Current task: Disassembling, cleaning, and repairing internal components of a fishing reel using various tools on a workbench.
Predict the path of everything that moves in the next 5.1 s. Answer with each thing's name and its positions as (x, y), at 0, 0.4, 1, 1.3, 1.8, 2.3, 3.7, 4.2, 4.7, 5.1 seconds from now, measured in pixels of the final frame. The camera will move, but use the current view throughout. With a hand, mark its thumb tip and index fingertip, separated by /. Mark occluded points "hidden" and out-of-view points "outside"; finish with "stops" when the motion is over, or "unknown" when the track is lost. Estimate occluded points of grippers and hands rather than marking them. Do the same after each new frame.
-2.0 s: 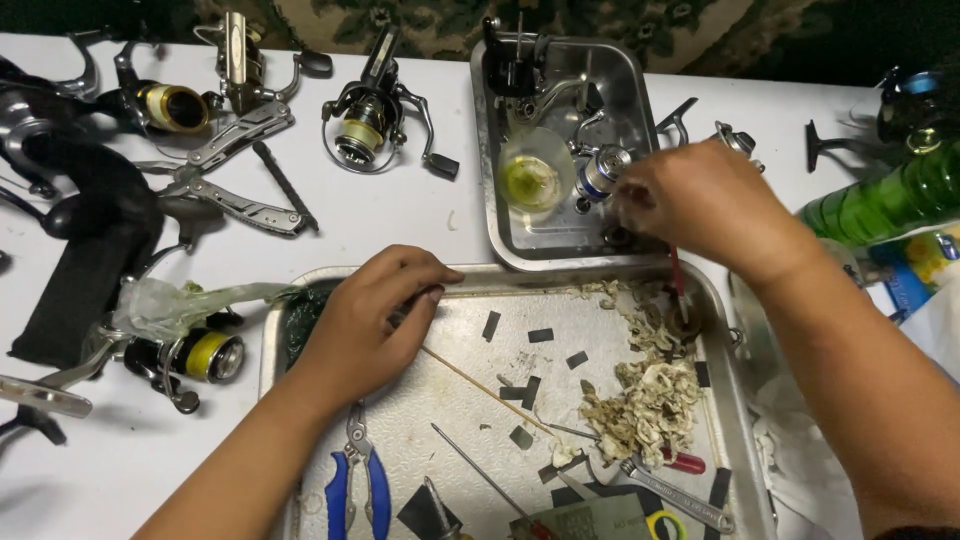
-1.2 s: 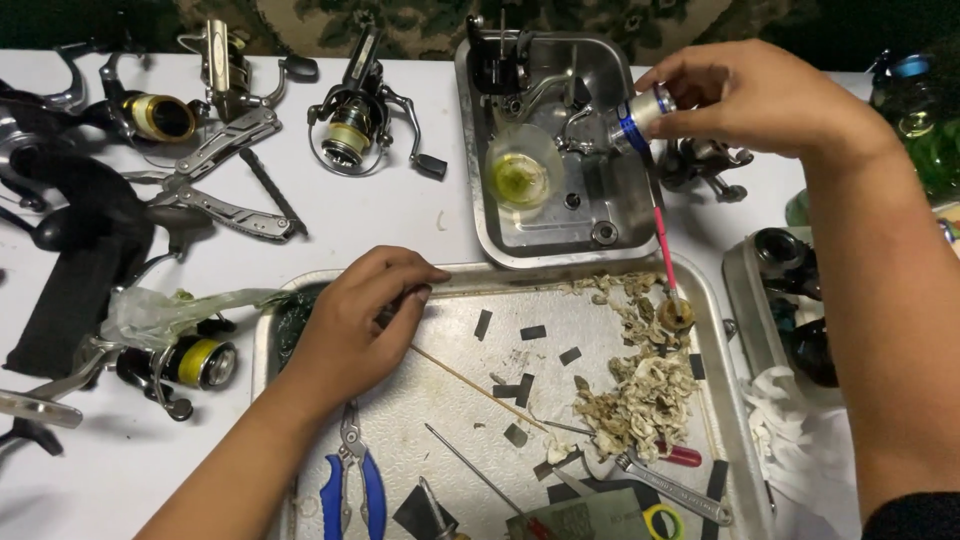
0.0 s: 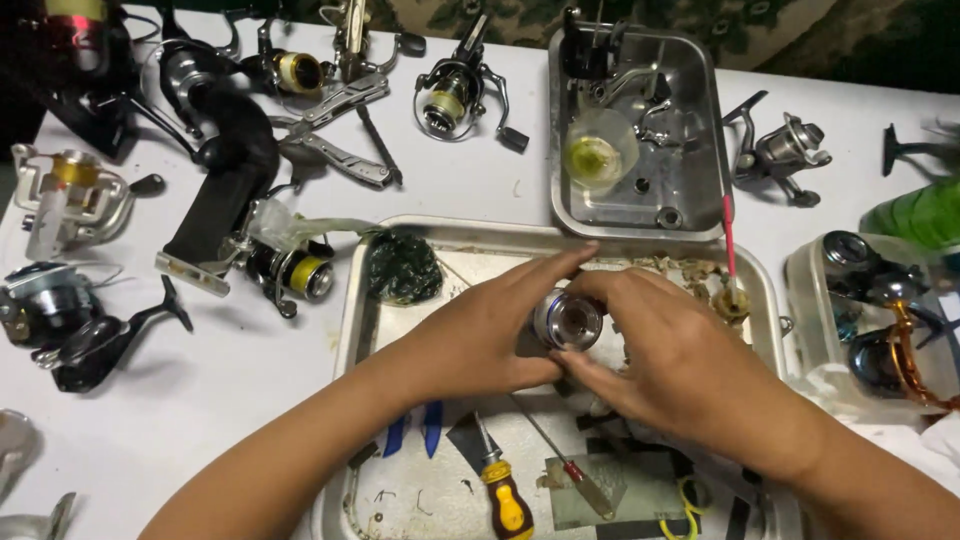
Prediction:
silver and blue reel spool: (569, 320) (549, 353) (482, 288) (455, 285) (472, 301) (466, 299) (457, 288) (590, 380) (575, 380) (571, 362)
long screwdriver with maroon handle: hidden hidden hidden hidden (634, 396) (641, 407) hidden (774, 406) (689, 300) (796, 282)
pile of dirty tissue scraps: (675, 366) (675, 366) (675, 366) (675, 366) (675, 366) (675, 366) (675, 366) (677, 383) (651, 319) (663, 290)
thin wooden skewer: (454, 273) (454, 273) (454, 273) (518, 345) (572, 328) (481, 289) stops
left hand: (560, 371)/(593, 248) (565, 402)/(582, 290) (491, 275)/(504, 256) (466, 274)/(478, 257) (506, 330)/(500, 279) (504, 319)/(494, 278) (484, 291)/(485, 265) (594, 410)/(588, 382) (588, 402)/(596, 375) (588, 388)/(603, 364)
right hand: (561, 356)/(571, 293) (571, 403)/(584, 313) (599, 393)/(600, 382) (571, 364)/(591, 370) (638, 376)/(626, 368) (629, 422)/(617, 394) unknown

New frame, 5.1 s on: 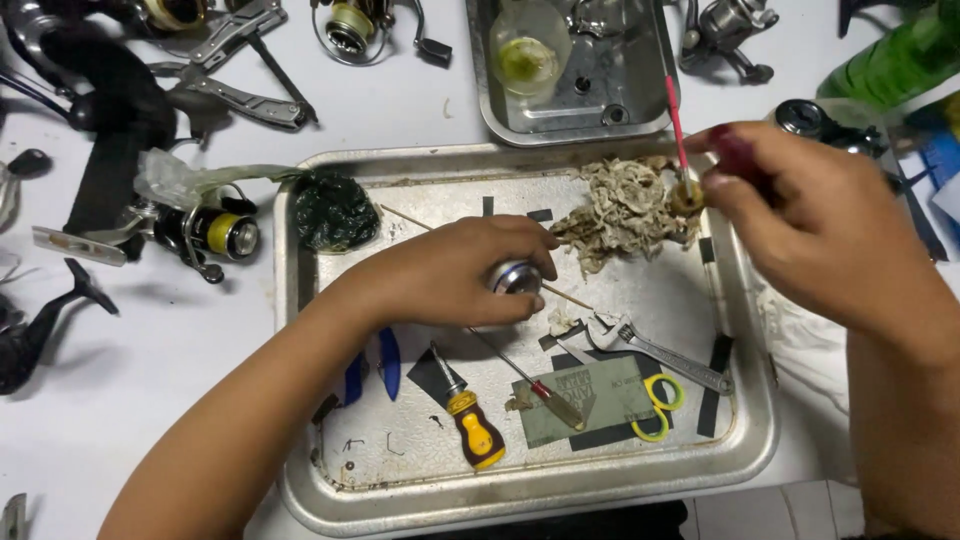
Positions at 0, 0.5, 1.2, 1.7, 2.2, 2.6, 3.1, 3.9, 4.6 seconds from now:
silver and blue reel spool: (516, 280) (489, 247) (482, 258) (485, 262) (485, 269) (486, 272) (489, 275) (483, 275) (481, 276)
long screwdriver with maroon handle: (738, 156) (780, 179) (664, 232) (650, 244) (633, 191) (618, 176) (617, 168) (600, 158) (601, 166)
left hand: (534, 303)/(551, 278) (518, 278)/(532, 226) (508, 274)/(522, 239) (507, 270)/(525, 248) (506, 266)/(528, 253) (508, 270)/(528, 251) (512, 279)/(523, 261) (509, 268)/(518, 264) (501, 264)/(507, 262)
right hand: (723, 181)/(705, 166) (748, 179)/(773, 143) (587, 237)/(638, 225) (580, 244)/(626, 229) (577, 220)/(605, 192) (570, 207)/(598, 175) (573, 199)/(598, 166) (560, 185)/(581, 160) (560, 189)/(579, 168)

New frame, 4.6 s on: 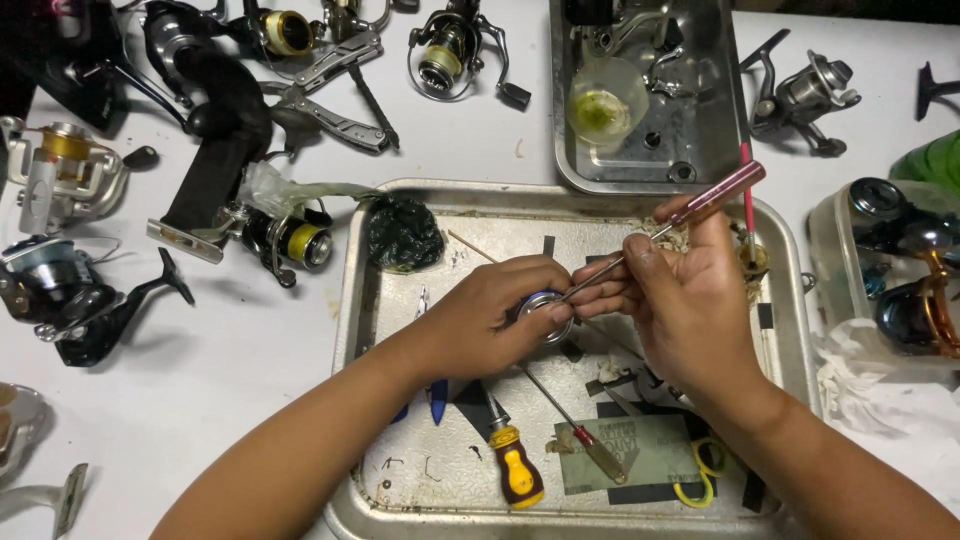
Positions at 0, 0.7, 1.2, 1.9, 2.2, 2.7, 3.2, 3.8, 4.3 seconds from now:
silver and blue reel spool: (543, 315) (540, 310) (542, 290) (541, 271) (530, 253) (535, 257) (526, 260) (536, 283) (538, 266)
long screwdriver with maroon handle: (675, 224) (702, 230) (885, 236) (559, 273) (542, 252) (561, 240) (545, 249) (536, 258) (537, 258)
left hand: (567, 306)/(568, 304) (547, 311)/(570, 297) (522, 290)/(572, 273) (542, 266)/(570, 260) (525, 259)/(558, 243) (528, 254)/(552, 216) (520, 262)/(549, 223) (523, 269)/(563, 239) (524, 264)/(548, 210)
right hand: (632, 241)/(650, 222) (647, 244)/(674, 225) (832, 243)/(860, 212) (569, 280)/(552, 256) (552, 256)/(549, 242) (551, 238)/(548, 217) (548, 247)/(547, 238) (551, 261)/(544, 241) (544, 250)/(548, 241)

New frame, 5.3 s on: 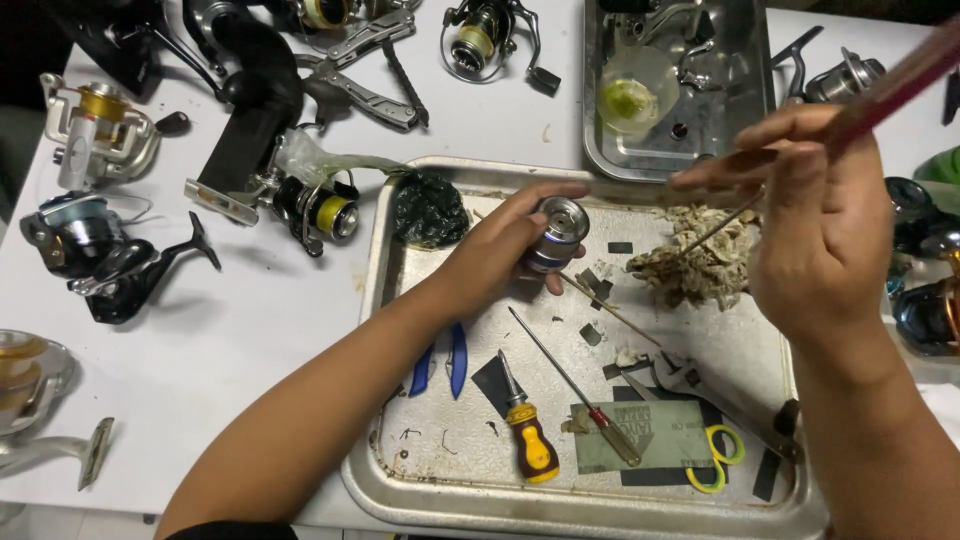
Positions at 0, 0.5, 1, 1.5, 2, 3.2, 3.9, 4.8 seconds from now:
silver and blue reel spool: (557, 233) (569, 235) (571, 236) (554, 247) (562, 252) (557, 254) (568, 276) (574, 280)
long screwdriver with maroon handle: (825, 147) (806, 160) (753, 170) (718, 186) (711, 182) (743, 167) (670, 351) (682, 364)
left hand: (544, 216)/(583, 190) (565, 225)/(595, 201) (572, 239)/(599, 209) (565, 235)/(582, 232) (569, 239)/(583, 236) (564, 226)/(581, 243) (574, 245)/(593, 253) (592, 324)/(611, 261)
right hand: (794, 147)/(760, 142) (739, 172)/(765, 158) (677, 184)/(706, 175) (647, 204)/(670, 194) (649, 201)/(667, 193) (696, 187)/(699, 175) (683, 339)/(682, 313) (665, 303)/(668, 293)

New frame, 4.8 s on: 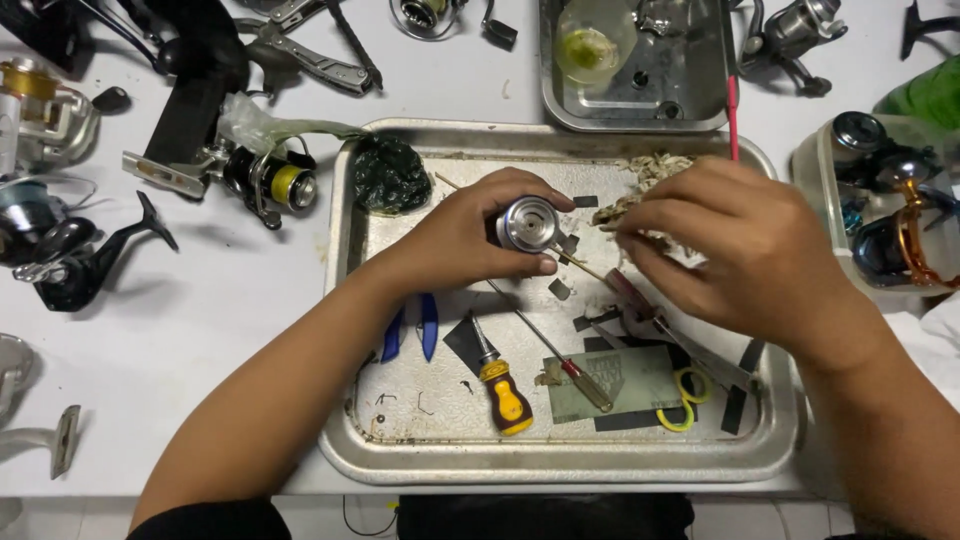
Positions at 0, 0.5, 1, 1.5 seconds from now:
silver and blue reel spool: (526, 225) (519, 195) (528, 175) (571, 170)
small wire retaining clip: (617, 233) (729, 262) (729, 249) (665, 260)
left hand: (553, 272)/(569, 209) (539, 234)/(537, 165) (528, 216)/(527, 151) (672, 304)/(700, 232)
right hand: (620, 244)/(623, 234) (749, 264)/(748, 263) (733, 252)/(732, 245) (682, 268)/(674, 268)

